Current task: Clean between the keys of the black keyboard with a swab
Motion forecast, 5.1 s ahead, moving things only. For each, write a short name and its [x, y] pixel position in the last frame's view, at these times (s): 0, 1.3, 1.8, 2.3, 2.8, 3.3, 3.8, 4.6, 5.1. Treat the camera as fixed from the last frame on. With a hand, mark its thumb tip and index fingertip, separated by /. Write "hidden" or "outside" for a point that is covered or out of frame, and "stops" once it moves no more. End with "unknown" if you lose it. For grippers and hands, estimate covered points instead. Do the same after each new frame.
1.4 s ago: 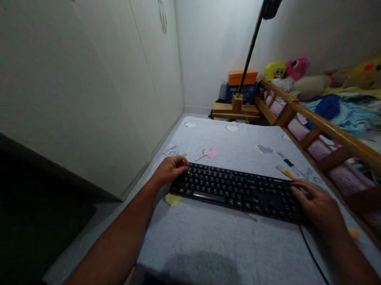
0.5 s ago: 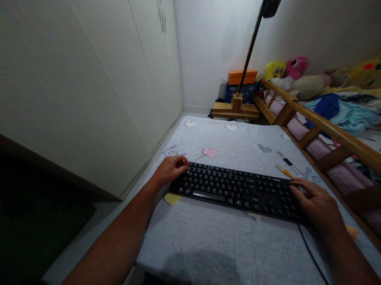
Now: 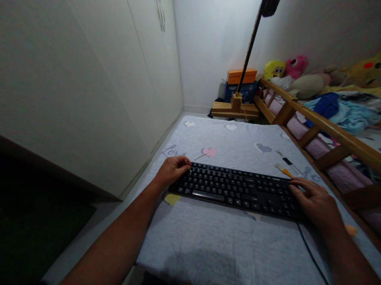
white cotton swab: [189, 165] [191, 168] [187, 171] [185, 169] [187, 170] [186, 174] [187, 171] [190, 172] [191, 176]
left hand: [190, 167]/[190, 168] [192, 170]/[192, 170] [187, 171]/[188, 172] [187, 171]/[187, 172] [188, 173]/[188, 173] [188, 176]/[187, 176] [188, 173]/[188, 173] [191, 174]/[191, 175] [191, 177]/[192, 178]

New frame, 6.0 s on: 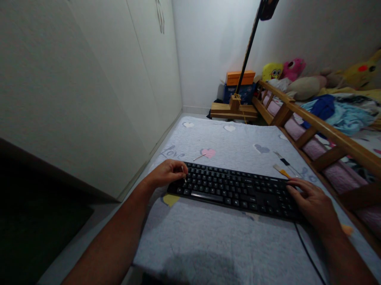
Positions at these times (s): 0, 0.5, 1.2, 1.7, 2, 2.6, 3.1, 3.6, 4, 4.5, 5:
white cotton swab: [184, 175] [185, 171] [188, 172] [190, 170] [191, 170] [193, 168] [194, 167] [194, 166] [195, 166] [199, 167] [195, 167]
left hand: [185, 177]/[186, 177] [186, 174]/[187, 173] [189, 174]/[190, 175] [189, 170]/[191, 172] [191, 169]/[192, 171] [192, 169]/[194, 170] [192, 167]/[196, 168] [193, 165]/[195, 167] [194, 165]/[196, 167] [198, 167]/[200, 168] [194, 169]/[196, 169]

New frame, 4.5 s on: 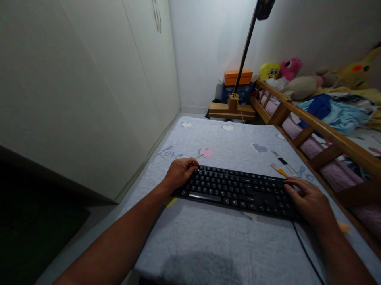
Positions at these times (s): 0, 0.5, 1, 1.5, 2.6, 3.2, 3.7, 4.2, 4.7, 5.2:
left hand: [196, 167]/[198, 169] [192, 169]/[194, 170] [191, 169]/[193, 169] [193, 170]/[195, 171] [192, 169]/[194, 170] [194, 173]/[195, 175] [192, 170]/[194, 171] [191, 172]/[194, 173] [192, 174]/[194, 175] [195, 175]/[196, 176]

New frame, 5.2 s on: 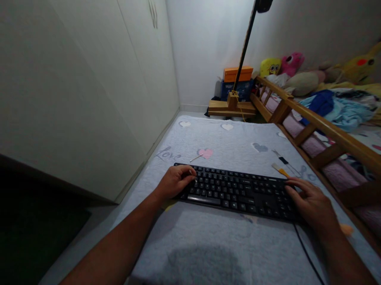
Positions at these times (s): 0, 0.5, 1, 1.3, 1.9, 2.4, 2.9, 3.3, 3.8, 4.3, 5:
white cotton swab: [194, 175] [192, 174] [190, 174] [191, 174] [190, 173] [193, 174] [196, 171] [196, 170] [199, 166] [201, 168] [197, 167]
left hand: [193, 177]/[195, 178] [191, 177]/[194, 178] [189, 175]/[191, 176] [189, 174]/[192, 175] [190, 177]/[192, 177] [191, 173]/[194, 174] [193, 171]/[196, 172] [194, 171]/[197, 172] [197, 168]/[200, 169] [200, 169]/[202, 170] [196, 168]/[198, 170]

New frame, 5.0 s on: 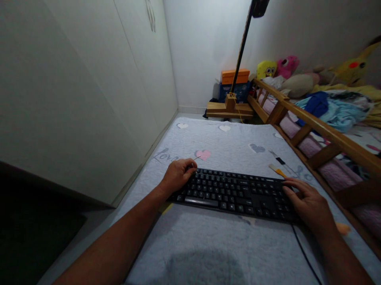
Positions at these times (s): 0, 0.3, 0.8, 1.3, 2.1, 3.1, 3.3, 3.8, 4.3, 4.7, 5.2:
white cotton swab: [195, 169] [198, 172] [197, 174] [193, 171] [194, 173] [201, 172] [202, 171] [204, 175] [204, 173] [206, 172] [210, 175]
left hand: [193, 170]/[196, 171] [196, 172]/[199, 173] [195, 175]/[198, 176] [191, 173]/[194, 174] [192, 173]/[195, 175] [198, 171]/[201, 172] [199, 172]/[203, 172] [201, 175]/[204, 178] [200, 173]/[205, 174] [203, 172]/[206, 173] [207, 174]/[210, 177]

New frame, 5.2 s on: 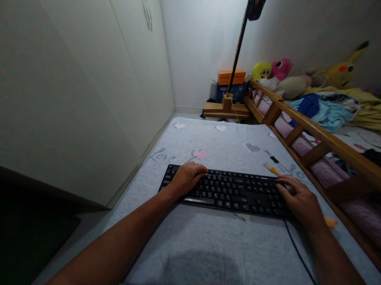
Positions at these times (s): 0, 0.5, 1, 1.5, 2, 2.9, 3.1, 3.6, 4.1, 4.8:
white cotton swab: [206, 173] [206, 175] [206, 176] [203, 175] [198, 174] [193, 174] [193, 176] [195, 175] [196, 175] [197, 178]
left hand: [203, 173]/[207, 175] [203, 175]/[206, 177] [203, 176]/[206, 178] [200, 176]/[203, 177] [195, 174]/[198, 176] [190, 175]/[193, 177] [190, 178]/[193, 180] [191, 174]/[194, 176] [193, 175]/[196, 177] [195, 179]/[198, 181]

